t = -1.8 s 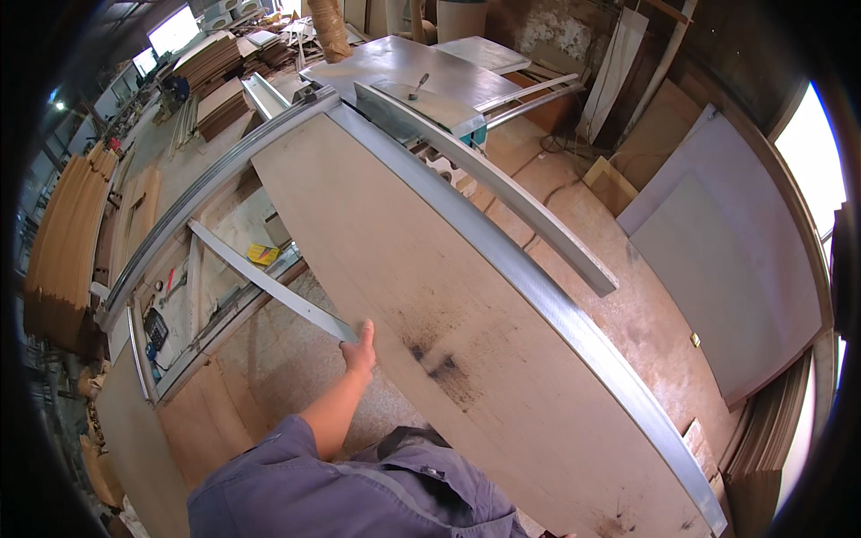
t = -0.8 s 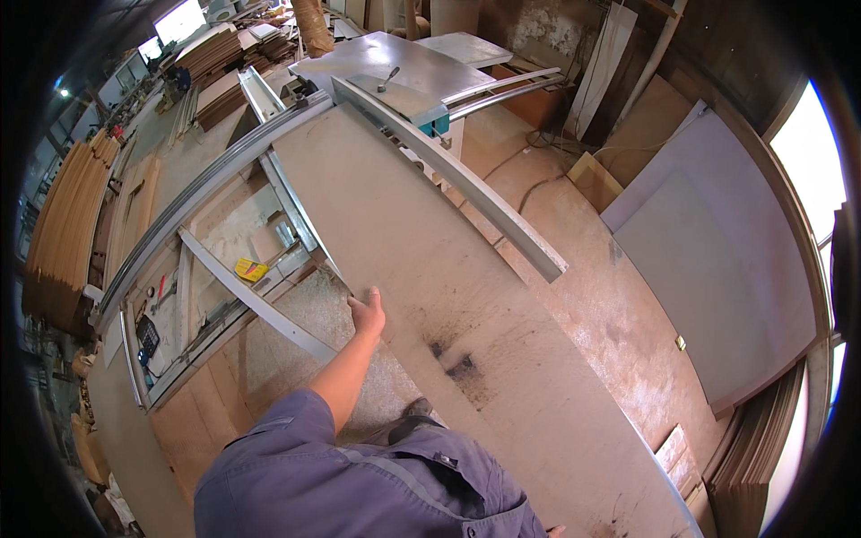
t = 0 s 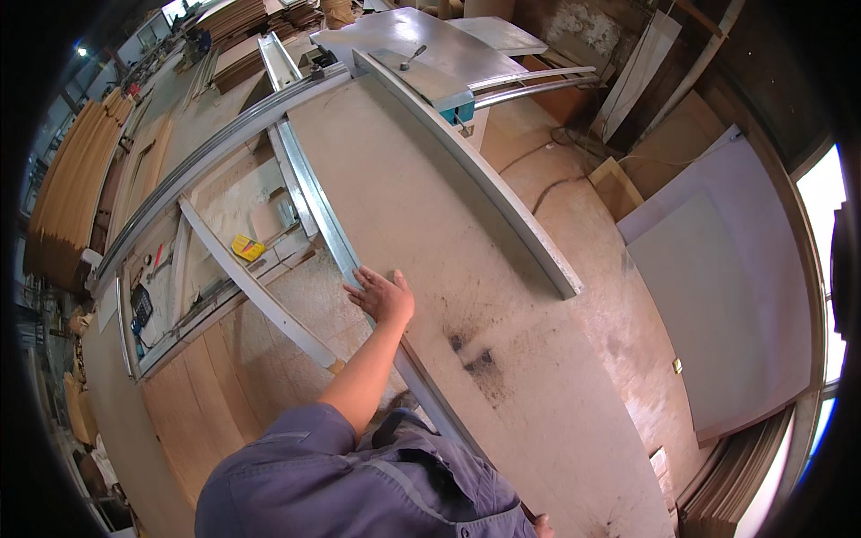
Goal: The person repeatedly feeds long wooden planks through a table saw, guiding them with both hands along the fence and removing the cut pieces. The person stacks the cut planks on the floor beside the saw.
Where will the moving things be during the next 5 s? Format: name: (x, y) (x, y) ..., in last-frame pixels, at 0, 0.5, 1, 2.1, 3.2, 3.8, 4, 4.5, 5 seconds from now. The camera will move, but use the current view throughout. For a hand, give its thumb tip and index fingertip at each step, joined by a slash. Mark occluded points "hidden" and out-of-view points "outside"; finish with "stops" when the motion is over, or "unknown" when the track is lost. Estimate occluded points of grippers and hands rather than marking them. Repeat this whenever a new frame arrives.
wide stained wooden board: (511, 343) (510, 339) (484, 318) (479, 311) (484, 327) (493, 343) (487, 351) (492, 364) (475, 364)
metal sliding saw carriage with outrigger frame: (222, 249) (222, 249) (222, 249) (222, 249) (219, 241) (225, 310) (238, 377) (305, 470) (292, 428)
left hand: (395, 275)/(356, 270) (389, 277)/(351, 267) (371, 260)/(347, 239) (365, 242)/(356, 225) (361, 237)/(352, 222) (406, 307)/(369, 292) (463, 392)/(429, 375) (434, 368)/(416, 352) (409, 341)/(386, 327)
right hand: (535, 519)/(531, 522) (627, 432)/(637, 430) (619, 399)/(614, 412) (604, 393)/(610, 391) (485, 470)/(489, 453) (479, 466)/(489, 443) (471, 462)/(482, 439) (522, 533)/(530, 518) (501, 507)/(507, 495)

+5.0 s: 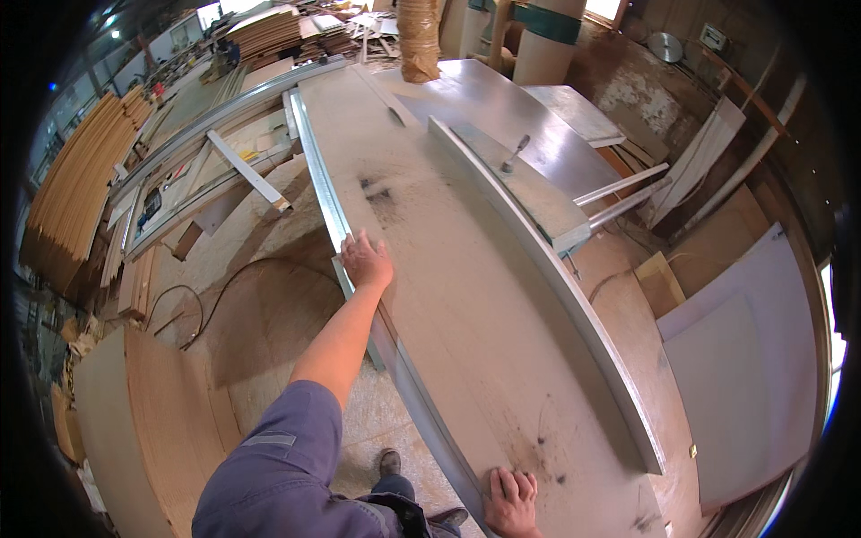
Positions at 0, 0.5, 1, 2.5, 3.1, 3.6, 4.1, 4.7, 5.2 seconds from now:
wide stained wooden board: (444, 256) (531, 357) (640, 433) outside outside outside hidden hidden hidden
metal sliding saw carriage with outrigger frame: (235, 161) (238, 173) (341, 326) hidden hidden hidden hidden hidden hidden
left hand: (384, 249)/(363, 233) (497, 431)/(473, 409) (486, 405)/(459, 380) outside outside outside outside outside outside
right hand: (488, 499)/(495, 475) outside/(552, 517) unknown

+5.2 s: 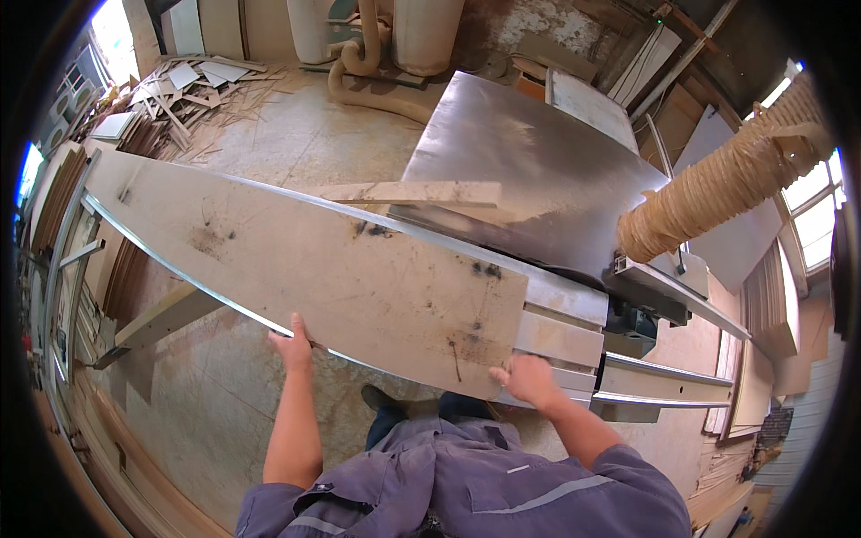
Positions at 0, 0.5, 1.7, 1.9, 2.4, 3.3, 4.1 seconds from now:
wide stained wooden board: (222, 231) (224, 241) (197, 211) stops
long narrow wooden strip: (397, 192) (398, 205) (346, 193) (333, 160) (341, 143) (93, 195) hidden
left hand: (299, 317)/(282, 322) (307, 332)/(286, 332) (448, 230)/(448, 205) (441, 185)/(438, 157) (344, 143)/(354, 147) (57, 191)/(65, 192) outside
right hand: (494, 369)/(512, 371) (513, 236)/(509, 220) (532, 223)/(525, 203) (526, 175)/(510, 155) (708, 201)/(702, 191) (370, 447)/(373, 431) unknown

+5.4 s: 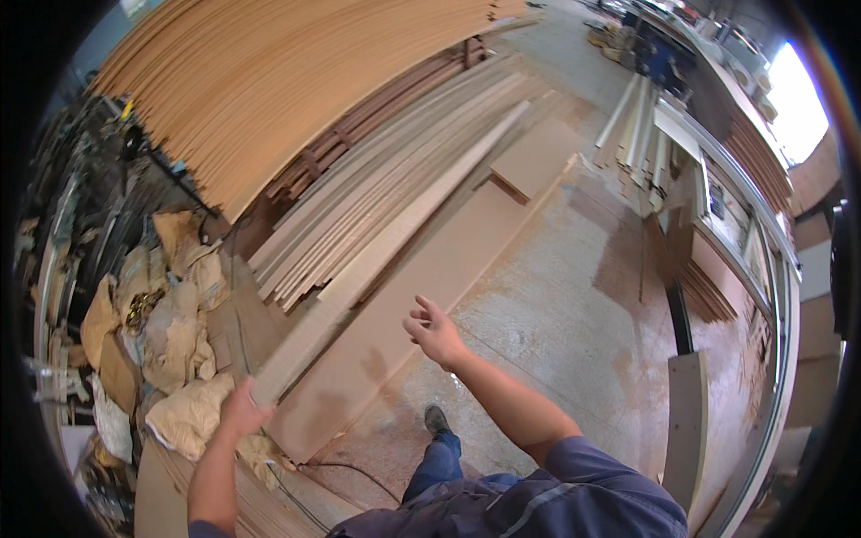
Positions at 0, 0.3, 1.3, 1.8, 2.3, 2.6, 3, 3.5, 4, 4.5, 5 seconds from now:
wide stained wooden board: (787, 350) (787, 350) (787, 350) (787, 350) (719, 535) (724, 519) (726, 521) (713, 534) (720, 529) (718, 494) (703, 519)
long narrow wooden strip: (383, 245) (369, 185) hidden hidden hidden hidden hidden hidden hidden hidden hidden
metal sliding saw carriage with outrigger frame: (740, 242) (740, 242) (740, 242) (740, 242) (740, 242) (740, 242) (740, 242) (740, 242) (740, 242) (740, 242) (730, 263)
left hand: (273, 410)/(257, 388) (237, 318)/(226, 295) (597, 488)/(594, 481) (688, 520)/(683, 518) (704, 533)/(697, 530) outside/(697, 531) (706, 531)/(700, 529) outside outside (750, 396)/(738, 399) (749, 322)/(738, 325)
right hand: (405, 321)/(418, 298) (536, 399)/(548, 386) outside outside unknown

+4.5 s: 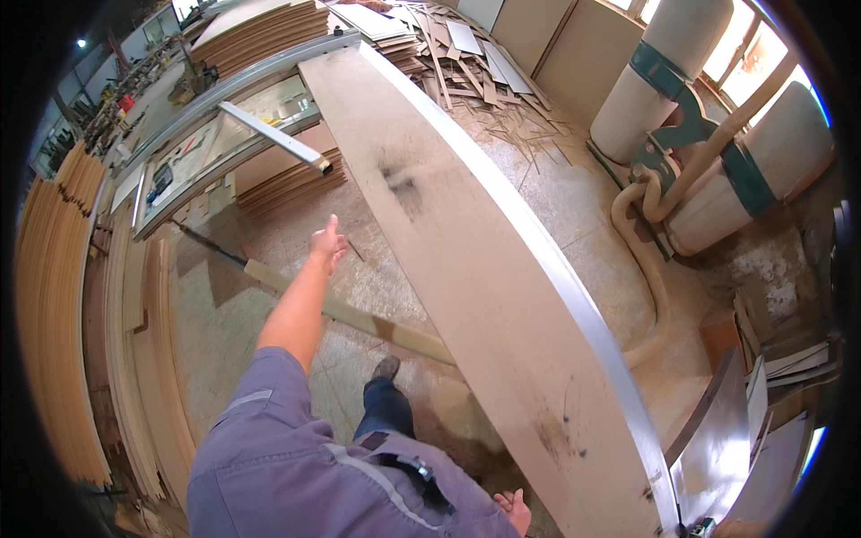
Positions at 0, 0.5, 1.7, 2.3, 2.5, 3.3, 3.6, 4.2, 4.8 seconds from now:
wide stained wooden board: (498, 316) (535, 344) (539, 384) (521, 377) (522, 368) (481, 304) (467, 274) (463, 270) (456, 249)
metal sliding saw carriage with outrigger frame: (256, 125) (281, 136) (315, 122) (311, 136) (307, 139) (257, 172) (254, 176) (256, 165) (254, 159)
left hand: (334, 216)/(338, 232) (312, 151)/(317, 163) (302, 228)/(302, 223) (280, 236)/(278, 232) (290, 233)/(285, 234) (269, 228)/(257, 239) (268, 240)/(251, 246) (269, 234)/(251, 236) (264, 239)/(247, 242)
right hand: (517, 492)/(506, 495) (513, 454)/(497, 453) (513, 454)/(494, 453) (485, 417)/(476, 415) (482, 429)/(470, 425) (486, 435)/(480, 436) (498, 462)/(485, 463) (509, 449)/(494, 447) (508, 461)/(492, 461)

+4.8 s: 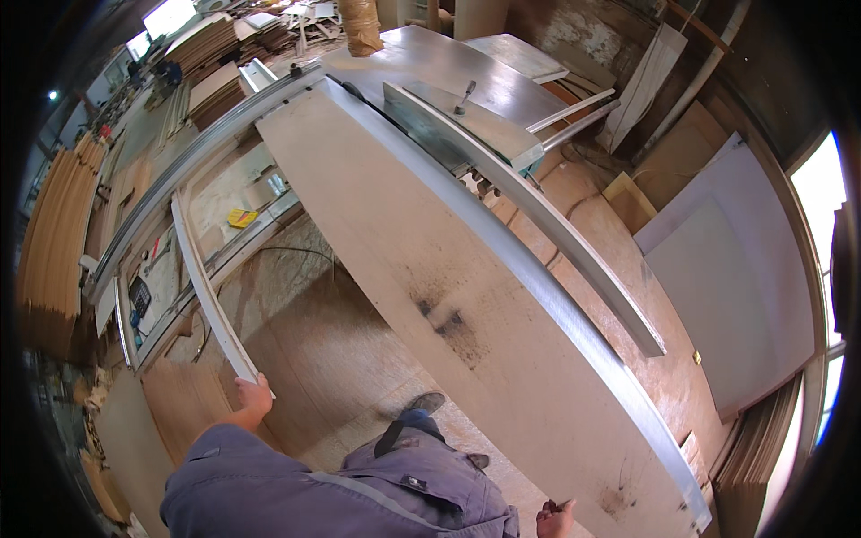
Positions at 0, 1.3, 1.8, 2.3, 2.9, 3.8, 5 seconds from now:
wide stained wooden board: (498, 356) (457, 305) (493, 270) (492, 289) (481, 258) stops
metal sliding saw carriage with outrigger frame: (198, 276) (189, 230) (189, 230) (189, 230) (189, 230) (189, 230) (187, 222)
left hand: (259, 375)/(241, 381) (374, 270)/(345, 240) (406, 234)/(379, 205) unknown
right hand: (571, 499)/(557, 499) (564, 474)/(546, 481) (576, 468)/(561, 477) (583, 464)/(579, 468) (614, 331)/(612, 345) (606, 328)/(611, 326) (510, 407)/(515, 383)

